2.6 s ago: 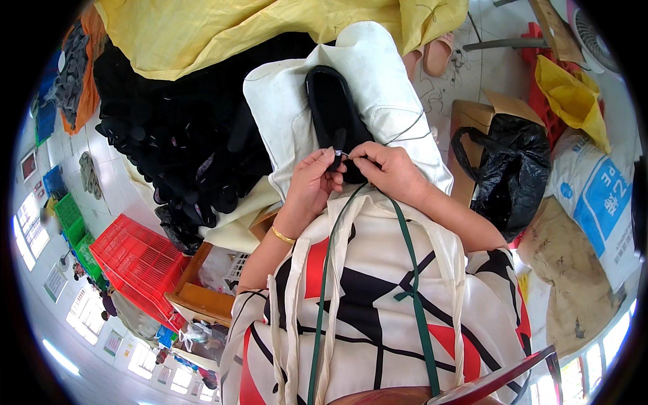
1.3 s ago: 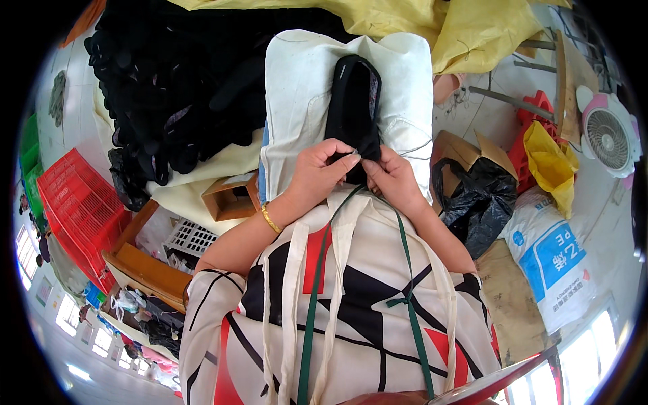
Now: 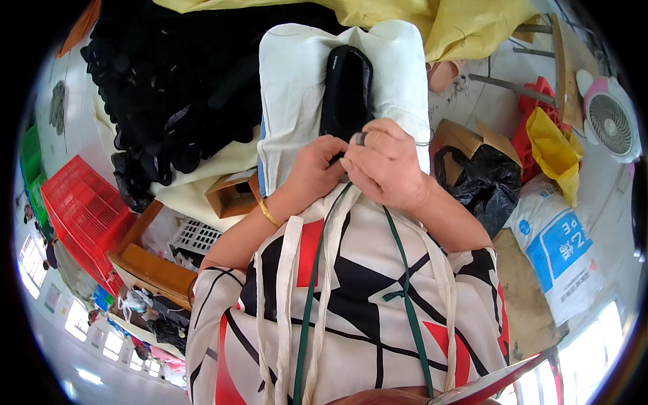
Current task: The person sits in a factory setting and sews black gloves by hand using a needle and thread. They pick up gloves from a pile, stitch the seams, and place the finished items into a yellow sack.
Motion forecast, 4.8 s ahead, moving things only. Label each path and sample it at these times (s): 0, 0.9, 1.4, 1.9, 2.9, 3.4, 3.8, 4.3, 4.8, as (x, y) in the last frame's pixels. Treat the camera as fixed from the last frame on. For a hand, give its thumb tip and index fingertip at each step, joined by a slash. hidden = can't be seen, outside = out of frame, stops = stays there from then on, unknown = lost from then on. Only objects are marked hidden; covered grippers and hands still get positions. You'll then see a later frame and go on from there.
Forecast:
sewing needle with black thread: (343, 155) (614, 172) (335, 122) (341, 153) (338, 152) (327, 150) (322, 143) (434, 76) (593, 88)
left hand: (351, 160)/(351, 152) (351, 159)/(355, 149) (332, 159)/(335, 150) (322, 172)/(332, 164) (322, 174)/(332, 162) (324, 175)/(334, 164) (323, 168)/(329, 159) (330, 158)/(333, 150) (334, 157)/(336, 148)
right hand: (351, 152)/(354, 149) (625, 173)/(620, 167) (345, 131)/(344, 131) (355, 160)/(351, 153) (352, 158)/(347, 151) (331, 148)/(338, 138) (328, 145)/(330, 143) (463, 56)/(453, 74) (598, 84)/(595, 77)

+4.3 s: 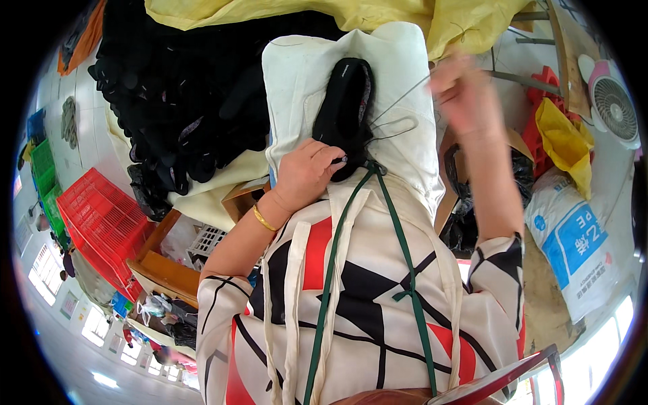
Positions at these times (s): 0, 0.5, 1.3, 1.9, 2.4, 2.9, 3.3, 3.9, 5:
sewing needle with black thread: (431, 76) (594, 73) (348, 157) (343, 158) (342, 156) (335, 147) (359, 98) hidden hidden
right hand: (459, 53)/(450, 72) (598, 68)/(595, 61) (364, 163)/(357, 157) (353, 165)/(356, 158) (350, 162)/(355, 154) (340, 143)/(343, 142) (362, 76)/(356, 90) unknown

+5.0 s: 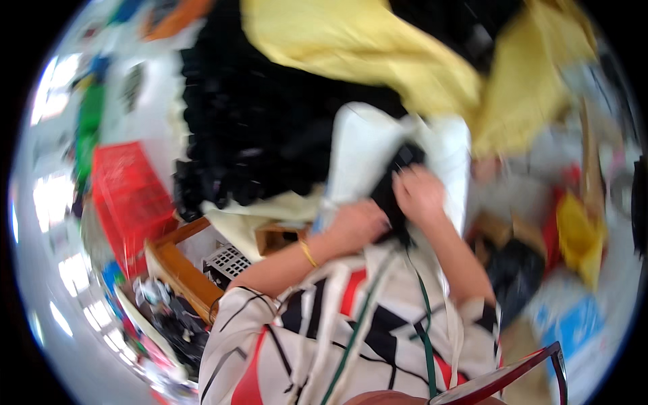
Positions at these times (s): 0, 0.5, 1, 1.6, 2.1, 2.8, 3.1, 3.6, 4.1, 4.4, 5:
black fabric slipper: (393, 190) (384, 194) (358, 175) (365, 190) (365, 188) (364, 182) (367, 182) (367, 182) (365, 184) (371, 188) (370, 186)
sewing needle with black thread: hidden (411, 176) (468, 168) (463, 178) (360, 157) (379, 159) (387, 165) (385, 170) (373, 164) (390, 197) (458, 230)
left hand: (381, 226)/(381, 221) (377, 233)/(359, 219) (329, 176)/(323, 164) (343, 136)/(344, 131) (356, 167)/(349, 157) (356, 162)/(350, 160) (354, 153)/(350, 160) (354, 149)/(350, 160) (354, 151)/(342, 161) (358, 157)/(348, 164) (365, 164)/(355, 158)
right hand: (398, 176)/(403, 182) (402, 172)/(411, 179) (457, 160)/(460, 165) (465, 183)/(467, 180) (366, 161)/(366, 147) (368, 174)/(380, 172) (389, 171)/(401, 172) (388, 171)/(400, 171) (409, 135)/(400, 156) (422, 173)/(416, 197) (464, 229)/(466, 225)

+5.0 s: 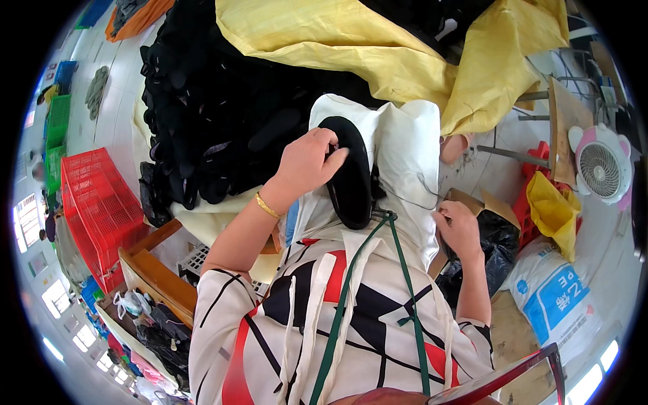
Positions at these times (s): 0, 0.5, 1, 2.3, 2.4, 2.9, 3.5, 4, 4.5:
black fabric slipper: (348, 173) (343, 174) (337, 175) (335, 172) (334, 172) (340, 175) (345, 172) stops
sewing needle with black thread: (435, 211) (351, 153) (340, 157) (334, 152) (334, 151) (336, 144) (382, 107) (351, 102) (567, 195)
left hand: (342, 152)/(331, 147) (331, 142)/(320, 143) (326, 143)/(320, 149) (329, 142)/(326, 148) (328, 141)/(326, 147) (329, 142)/(330, 146) (332, 143)/(331, 148) (335, 141)/(332, 148) (338, 141)/(332, 149)
right hand: (441, 209)/(443, 205) (358, 165)/(357, 164) (346, 162)/(346, 162) (341, 164)/(345, 160) (341, 163)/(345, 160) (341, 149)/(345, 143) (371, 112)/(372, 106) (355, 97)/(352, 106) (576, 183)/(574, 188)

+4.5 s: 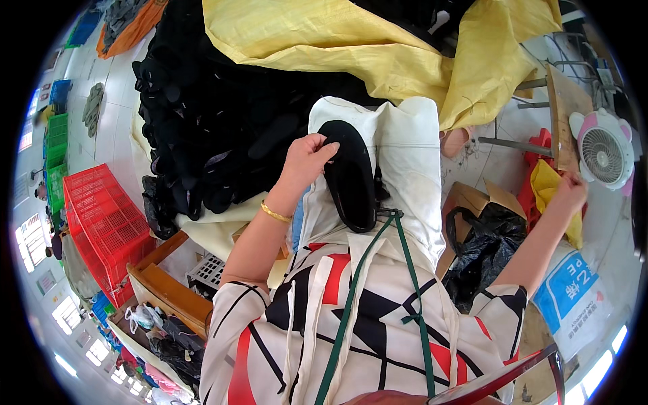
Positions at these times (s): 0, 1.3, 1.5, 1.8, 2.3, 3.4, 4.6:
black fabric slipper: (349, 176) (334, 184) (339, 194) (357, 216) (357, 215) (351, 214) (355, 209)
sewing needle with black thread: (567, 174) (347, 153) (350, 170) (391, 173) (401, 182) (371, 181) (515, 191)
left hand: (335, 146)/(330, 155) (329, 155)/(334, 136) (342, 158)/(351, 145) (363, 190)/(375, 180) (379, 191)/(365, 196) (365, 184)/(361, 188) (357, 185)/(356, 189)
right hand: (575, 161)/(573, 166) (363, 120)/(361, 137) (367, 158)/(363, 175) (398, 162)/(394, 165) (412, 177)/(413, 171) (385, 186)/(384, 186) (521, 189)/(519, 191)

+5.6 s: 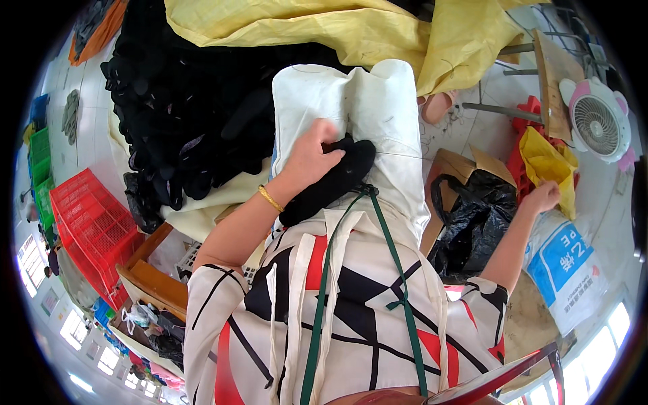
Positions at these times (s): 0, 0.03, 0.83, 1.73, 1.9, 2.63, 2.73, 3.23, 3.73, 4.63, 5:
sewing needle with black thread: (552, 185) (555, 189) (381, 153) (343, 152) (341, 154) (523, 145) (526, 149) (560, 145) (607, 134) (369, 155) hidden
left hand: (340, 153)/(333, 135) (341, 153)/(334, 136) (326, 129)/(319, 147) (340, 156)/(337, 163) (334, 149)/(333, 155) (339, 162)/(336, 160) (339, 162)/(336, 161) (341, 160)/(334, 161) (349, 159)/(346, 159) (340, 143)/(341, 147) (343, 143)/(343, 146)
right hand: (551, 181)/(548, 180) (552, 183)/(550, 181) (387, 159)/(389, 153) (353, 153)/(355, 151) (353, 155)/(355, 152) (537, 149)/(532, 150) (544, 157)/(538, 157) (568, 156)/(566, 149) (620, 146)/(617, 141) (371, 163)/(381, 160) (361, 199)/(370, 191)

